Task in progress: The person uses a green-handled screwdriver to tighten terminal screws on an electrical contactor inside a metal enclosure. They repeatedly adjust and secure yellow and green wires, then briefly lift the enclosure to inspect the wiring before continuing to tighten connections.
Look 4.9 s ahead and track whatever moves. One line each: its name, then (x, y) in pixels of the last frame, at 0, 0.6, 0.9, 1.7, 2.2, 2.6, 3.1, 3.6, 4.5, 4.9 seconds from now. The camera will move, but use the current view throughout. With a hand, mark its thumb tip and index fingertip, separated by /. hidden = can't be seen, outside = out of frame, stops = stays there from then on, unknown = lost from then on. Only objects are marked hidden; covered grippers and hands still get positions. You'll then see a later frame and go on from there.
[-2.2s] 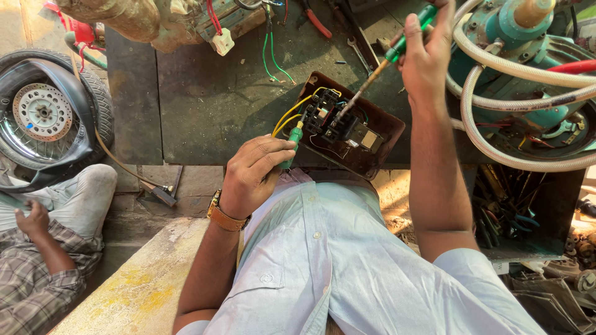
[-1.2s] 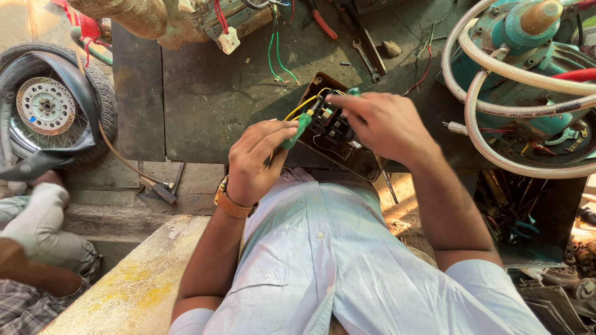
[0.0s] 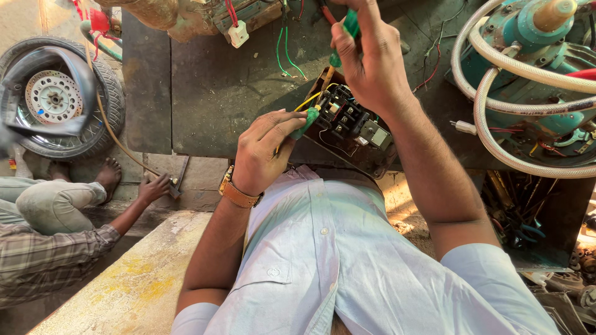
long green-handled screwdriver: (337, 56) (382, 69) (368, 110) (423, 98) (415, 84) (387, 83) (375, 84) (371, 89) (362, 109) (404, 91)
short green-handled screwdriver: (307, 119) (306, 119) (275, 130) (328, 137) (325, 135) (329, 135) (331, 133) stops
left hand: (294, 137)/(301, 121) (294, 135)/(299, 119) (269, 143)/(262, 130) (311, 151)/(319, 137) (300, 149)/(316, 137) (307, 151)/(319, 134) (310, 148)/(324, 131) (315, 149)/(329, 132) stops
right hand: (335, 26)/outside (372, 34)/(364, 19) (352, 111)/(339, 100) (406, 80)/(409, 41) (427, 59)/(458, 21) (400, 55)/(418, 24) (380, 55)/(392, 27) (378, 60)/(389, 29) (348, 110)/(331, 96) (395, 79)/(397, 39)

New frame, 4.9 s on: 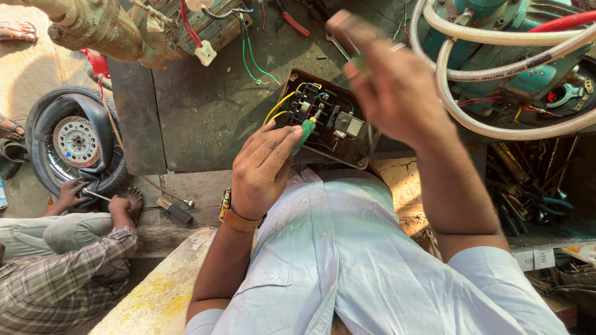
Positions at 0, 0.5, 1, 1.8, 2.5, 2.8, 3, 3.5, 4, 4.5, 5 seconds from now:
long green-handled screwdriver: (363, 79) (341, 72) (316, 74) (340, 101) (373, 35) (317, 54) (319, 51) (313, 57) (290, 61) (341, 75) (342, 104)
short green-handled screwdriver: (305, 130) (305, 131) (306, 129) (295, 136) (282, 119) (285, 117) (284, 114) (287, 115) (289, 115) (276, 116) (282, 133)
left hand: (294, 148)/(299, 130) (294, 147)/(300, 128) (297, 145)/(301, 126) (284, 151)/(284, 131) (277, 129)/(276, 110) (277, 130)/(278, 109) (278, 130)/(278, 110) (285, 128)/(286, 109) (287, 129)/(288, 112) (271, 129)/(267, 110) (280, 142)/(269, 126)
right hand: (352, 68)/(344, 31) (352, 39)/(355, 15) (309, 45)/(309, 27) (324, 105)/(308, 95) outside (329, 19)/outside (328, 16)/outside (315, 24)/outside (282, 37)/(274, 10) (323, 76)/(302, 66) (326, 104)/(314, 95)

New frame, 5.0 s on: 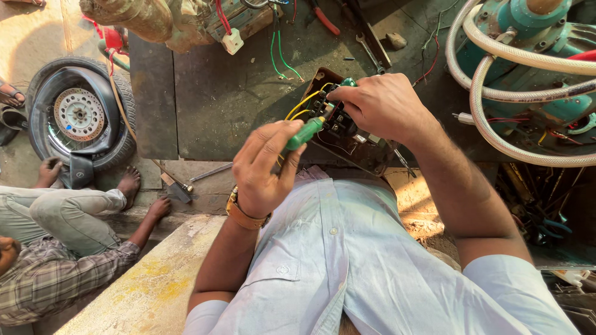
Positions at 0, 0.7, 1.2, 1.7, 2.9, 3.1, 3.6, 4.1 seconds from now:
long green-handled screwdriver: (363, 107) (405, 64) (348, 66) (397, 84) (368, 118) (367, 121) (370, 118) (386, 125)
short green-handled screwdriver: (306, 132) (328, 130) (331, 130) (322, 132) (261, 153) (261, 154) (262, 155) (255, 155)
left hand: (303, 141)/(295, 124) (323, 141)/(325, 122) (323, 143)/(328, 123) (314, 144)/(313, 125) (264, 154)/(251, 135) (263, 155)/(250, 136) (265, 157)/(253, 138) (258, 160)/(266, 142)
right hand: (347, 106)/(335, 95) (432, 29)/outside (347, 33)/outside (394, 47)/(377, 25) (350, 107)/(336, 96) (347, 114)/(334, 103) (350, 106)/(337, 95) (368, 102)/(359, 75)

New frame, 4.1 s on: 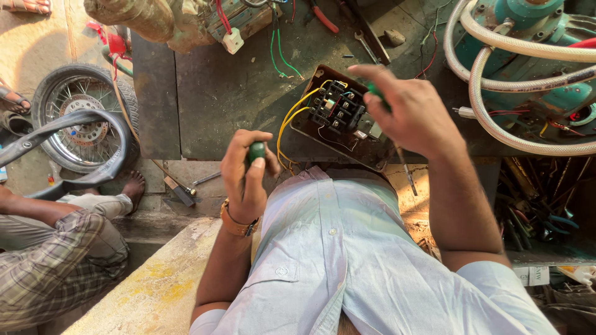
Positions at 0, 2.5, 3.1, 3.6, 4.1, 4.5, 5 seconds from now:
long green-handled screwdriver: (386, 121) (447, 161) (463, 163) (473, 184) (446, 185) hidden hidden
short green-handled screwdriver: (257, 153) (435, 160) (450, 163) (456, 185) (434, 188) hidden hidden
left hand: (259, 157)/(267, 139) (448, 171)/(456, 165) (460, 176)/(470, 167) (468, 189)/(481, 181) (461, 194)/(458, 185) (479, 201)/(481, 188) (484, 182)/(468, 176)

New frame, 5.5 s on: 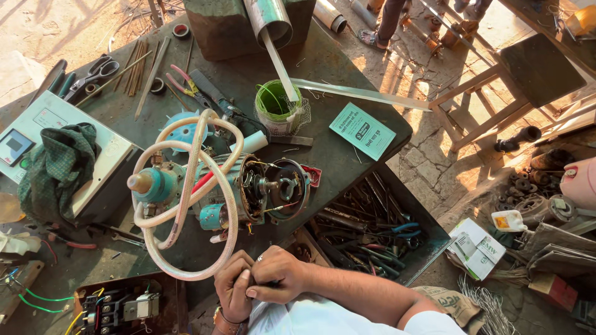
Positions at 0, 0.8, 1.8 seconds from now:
left hand: (247, 273)/(246, 278) (259, 267)/(255, 269) (262, 266)/(254, 270)
right hand: (251, 293)/(274, 284) (260, 285)/(278, 282) (261, 285)/(262, 286)

